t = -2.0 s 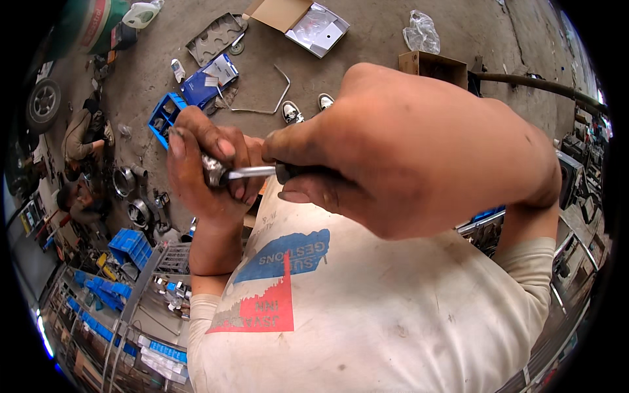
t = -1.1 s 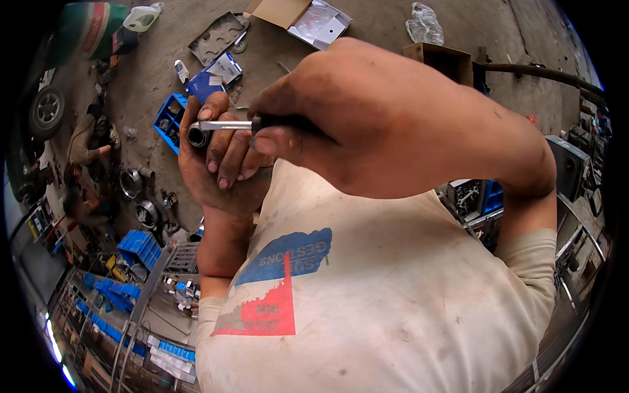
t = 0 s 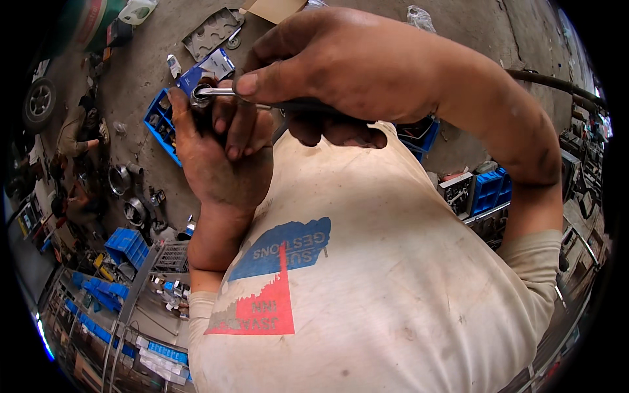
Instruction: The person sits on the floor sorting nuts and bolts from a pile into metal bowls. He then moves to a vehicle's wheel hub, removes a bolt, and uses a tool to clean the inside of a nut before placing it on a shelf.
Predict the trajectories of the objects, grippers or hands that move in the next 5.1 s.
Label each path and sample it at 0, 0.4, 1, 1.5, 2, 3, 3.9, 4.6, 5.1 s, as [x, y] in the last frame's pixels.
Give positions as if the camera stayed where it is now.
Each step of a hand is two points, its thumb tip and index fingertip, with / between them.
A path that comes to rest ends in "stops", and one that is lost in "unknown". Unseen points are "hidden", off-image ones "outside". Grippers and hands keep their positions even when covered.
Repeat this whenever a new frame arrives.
black-handled flathead screwdriver: [270, 101] [231, 105] [248, 110] [265, 115] [272, 137] [280, 152] [288, 186] [270, 196] [301, 196]
long metal hex socket: [201, 99] [201, 107] [209, 119] [229, 134] [263, 149] [263, 154] [241, 194] [227, 201] [231, 204]
left hand: [169, 92]/[215, 122] [181, 91]/[214, 114] [198, 91]/[219, 96] [223, 97]/[237, 131] [264, 114]/[275, 145] [239, 115]/[276, 143] [185, 164]/[229, 163] [155, 184]/[208, 165] [155, 183]/[215, 171]
right hand: [259, 99]/[280, 135] [253, 108]/[280, 137] [265, 118]/[284, 122] [269, 127]/[280, 120] [258, 123]/[263, 118] [355, 149]/[338, 128] [345, 190]/[316, 160] [332, 222]/[294, 189] [319, 226]/[303, 196]

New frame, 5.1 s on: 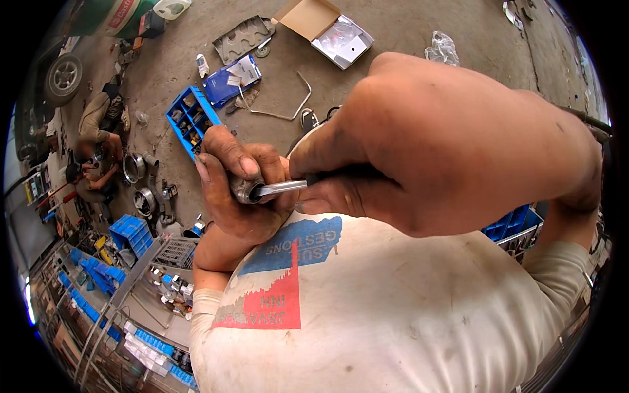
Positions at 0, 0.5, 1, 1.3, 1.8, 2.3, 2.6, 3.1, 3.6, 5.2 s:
black-handled flathead screwdriver: [310, 183] [308, 169] [327, 126] [297, 94] [278, 119] [272, 110] [280, 94] [325, 39] [327, 90] [318, 118]
long metal hex socket: [247, 189] [247, 176] [250, 148] [258, 133] [262, 136] [261, 131] [265, 127] [254, 128] [250, 113] [250, 123]
left hand: [181, 160]/[237, 156] [199, 134]/[244, 152] [206, 113]/[253, 115] [213, 110]/[265, 133] [218, 118]/[273, 128] [212, 111]/[278, 128] [212, 109]/[280, 113] [209, 105]/[257, 102] [213, 101]/[249, 106] [208, 125]/[247, 88]
right hand: [322, 210]/[311, 185] [324, 186]/[319, 161] [339, 149]/[339, 116] [316, 124]/[313, 103] [306, 130]/[298, 116] [299, 128]/[303, 114] [300, 131]/[295, 120] [308, 84]/[308, 69] [351, 115]/[314, 71] [363, 140]/[312, 97]

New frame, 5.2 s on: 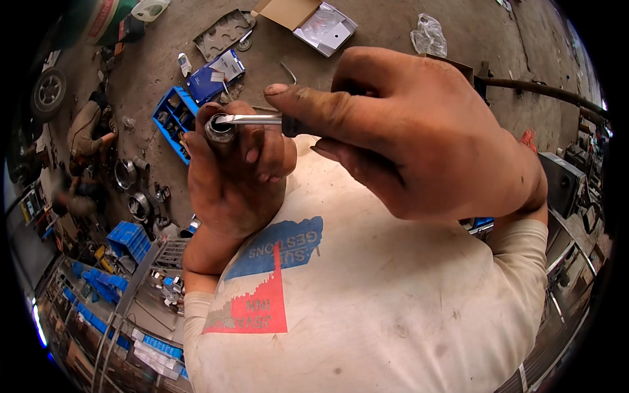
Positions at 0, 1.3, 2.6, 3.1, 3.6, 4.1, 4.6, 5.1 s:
black-handled flathead screwdriver: [290, 122] [295, 126] [289, 113] [310, 125] [304, 126] [300, 127] [295, 97] [321, 52]
left hand: [179, 138]/[214, 96] [168, 144]/[239, 104] [178, 126]/[247, 101] [191, 129]/[246, 111] [197, 129]/[237, 100] [194, 112]/[244, 113] [194, 104]/[256, 101] [189, 107]/[237, 122]
right hand: [344, 140]/[280, 101] [355, 151]/[284, 98] [326, 140]/[273, 93] [353, 138]/[296, 103] [350, 140]/[290, 98] [340, 143]/[288, 102] [334, 118]/[285, 77] [339, 77]/[317, 28]

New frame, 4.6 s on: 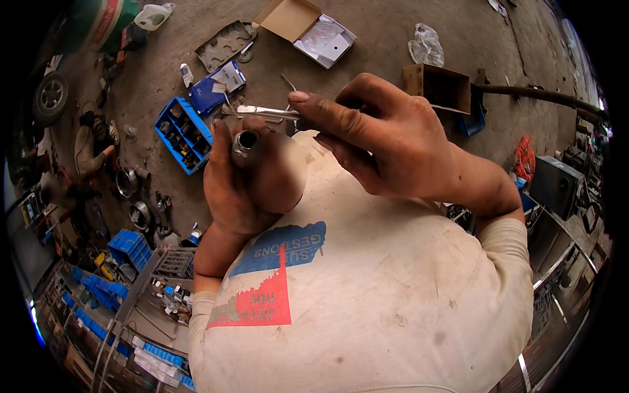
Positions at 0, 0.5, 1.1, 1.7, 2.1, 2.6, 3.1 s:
black-handled flathead screwdriver: [304, 119] [327, 77] [368, 61] [334, 71] [300, 48] [292, 50] [285, 53]
long metal hex socket: [245, 144] [233, 151] [220, 138] [236, 82] [272, 62] [278, 58] [280, 71]
left hand: [209, 122]/[267, 122] [204, 124]/[252, 141] [202, 120]/[231, 125] [220, 78]/[241, 69] [258, 63]/[272, 58] [269, 59]/[276, 56] [272, 69]/[281, 67]
right hand: [338, 137]/[296, 102] [343, 99]/[324, 56] [375, 69]/[374, 56] [339, 75]/[342, 66] [304, 49]/[307, 46] [272, 15]/[272, 18] [289, 38]/[286, 40]

